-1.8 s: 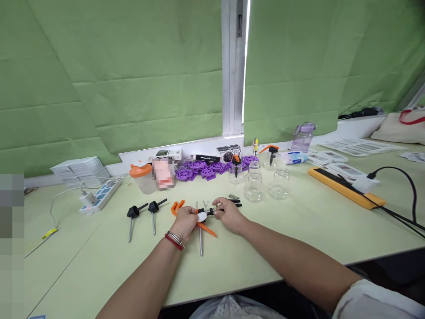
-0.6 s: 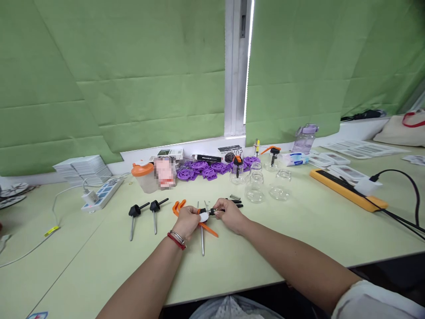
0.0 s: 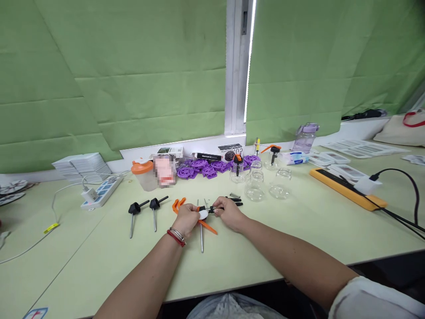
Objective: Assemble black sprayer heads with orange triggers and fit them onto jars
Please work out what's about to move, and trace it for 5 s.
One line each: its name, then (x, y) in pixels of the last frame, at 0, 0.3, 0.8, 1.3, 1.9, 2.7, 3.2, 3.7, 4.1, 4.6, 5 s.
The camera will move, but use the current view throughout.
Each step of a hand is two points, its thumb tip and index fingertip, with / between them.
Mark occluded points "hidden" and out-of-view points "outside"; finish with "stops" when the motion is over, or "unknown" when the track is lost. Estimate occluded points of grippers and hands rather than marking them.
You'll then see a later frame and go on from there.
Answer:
black sprayer head with metal spout: (200, 210) (200, 210) (200, 210) (201, 209) (201, 210) (192, 211) (193, 210) (185, 215) stops
orange trigger: (207, 226) (207, 227) (207, 226) (209, 227) (209, 227) (196, 227) (200, 227) hidden hidden hidden hidden
black L-shaped plastic tube: (214, 209) (214, 210) (214, 209) (214, 209) (216, 207) (223, 209) (226, 211) (226, 211) (226, 211) (226, 211) (230, 211)
left hand: (207, 213)/(202, 212) (206, 214)/(201, 212) (204, 213)/(201, 212) (208, 213)/(207, 212) (207, 212)/(207, 214) (195, 210)/(191, 216) (198, 210)/(191, 209) (207, 215)/(212, 220) (212, 208)/(216, 214) (221, 214)/(221, 218) (216, 212)/(217, 218)
right hand: (214, 211)/(213, 208) (214, 211)/(215, 208) (215, 211)/(214, 208) (215, 211)/(215, 207) (216, 210)/(214, 205) (222, 211)/(222, 212) (227, 212)/(228, 213) (228, 211)/(229, 214) (228, 211)/(229, 213) (230, 210)/(230, 213) (233, 217)/(233, 212)

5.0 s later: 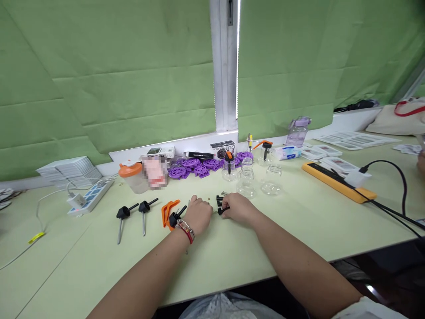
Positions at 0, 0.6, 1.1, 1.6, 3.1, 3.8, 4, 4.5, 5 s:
small metal spring: hidden (210, 211) (208, 214) (214, 200) hidden hidden hidden hidden hidden
left hand: (206, 213)/(208, 218) (202, 211)/(205, 217) (192, 205)/(199, 208) (195, 210)/(200, 216) (217, 191)/(221, 193) (212, 188)/(216, 187) (213, 192)/(217, 191) (211, 191)/(216, 191) (176, 208)/(170, 213)
right hand: (224, 217)/(224, 212) (219, 215)/(218, 210) (213, 214)/(213, 215) (220, 202)/(219, 204) (233, 200)/(227, 200) (232, 199)/(224, 198) (232, 199)/(225, 199) (231, 198)/(224, 197) (229, 196)/(223, 198)

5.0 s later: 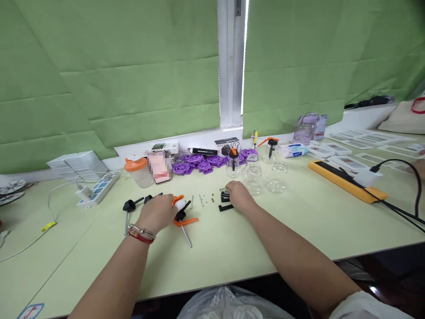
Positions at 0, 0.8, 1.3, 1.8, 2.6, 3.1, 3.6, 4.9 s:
black sprayer head with metal spout: (180, 214) (190, 212) (191, 225) (174, 210) (191, 189) (197, 185) (190, 190) hidden
orange trigger: (187, 222) (184, 218) (185, 225) (174, 231) (180, 216) (181, 198) hidden (180, 208)
left hand: (180, 202)/(174, 207) (188, 220)/(190, 201) (189, 232)/(200, 213) (179, 216)/(178, 207) (184, 204)/(181, 207) (180, 202)/(181, 203) (190, 204)/(190, 191) unknown
right hand: (233, 192)/(227, 194) (220, 194)/(214, 193) (198, 212)/(202, 218) (199, 203)/(196, 205) (203, 194)/(201, 197) (210, 188)/(207, 189) (203, 192)/(201, 195) (228, 161)/(227, 153)

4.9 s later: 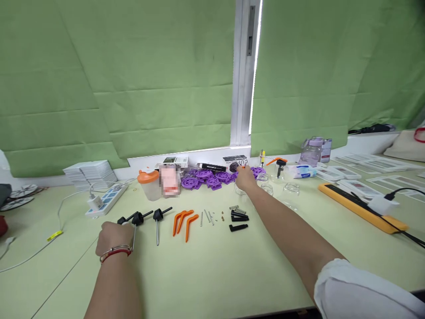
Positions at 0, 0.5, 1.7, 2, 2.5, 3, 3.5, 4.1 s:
clear glass jar: (240, 189) (242, 189) (198, 272) (194, 266) (195, 262) (195, 263) (195, 262) (193, 253)
black L-shaped plastic tube: hidden hidden (197, 263) (193, 260) (195, 259) (195, 259) (195, 256) (192, 249)
right hand: (238, 178)/(237, 171) (242, 174)/(239, 170) (223, 207)/(228, 222) (221, 214)/(223, 218) (223, 210)/(226, 220) (222, 212)/(225, 219) (223, 210)/(227, 219) (234, 226)/(228, 231)

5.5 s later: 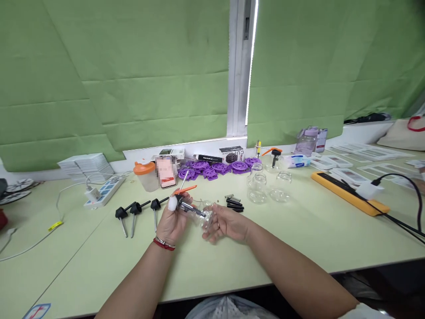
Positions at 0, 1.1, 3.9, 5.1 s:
clear glass jar: (202, 215) (206, 207) (260, 191) (261, 189)
black sprayer head with orange trigger: (178, 202) (182, 206) (176, 207) (202, 217)
black L-shaped plastic tube: (197, 212) (203, 207) (196, 202) (217, 216)
left hand: (177, 195)/(182, 193) (183, 196)/(186, 207) (175, 197)/(175, 205) (209, 219)/(209, 215)
right hand: (214, 204)/(205, 213) (213, 215)/(211, 190) (258, 196)/(270, 184) (221, 214)/(216, 211)

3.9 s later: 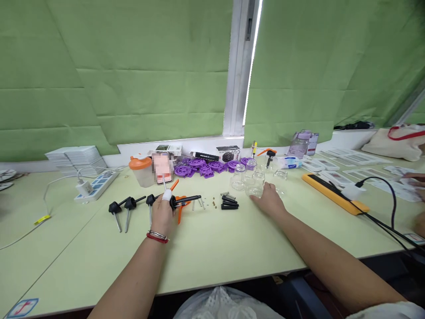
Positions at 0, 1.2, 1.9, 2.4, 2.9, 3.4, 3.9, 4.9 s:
black sprayer head with orange trigger: (173, 202) (199, 213) (199, 214) (199, 213) (199, 213) (198, 212) (190, 211) (184, 213)
black L-shaped plastic tube: (193, 198) (213, 212) (212, 215) (210, 214) (210, 213) (211, 212) (214, 216) (228, 212)
left hand: (172, 192)/(172, 200) (206, 214)/(205, 211) (208, 219)/(201, 216) (206, 218)/(200, 215) (203, 216)/(199, 215) (203, 216)/(198, 215) (195, 213)/(188, 213) (214, 225)/(215, 209)
right hand: (253, 194)/(264, 183) (217, 210)/(212, 207) (214, 217)/(212, 211) (212, 215)/(209, 210) (212, 215)/(210, 212) (213, 215)/(211, 210) (215, 219)/(214, 216) (229, 215)/(228, 214)

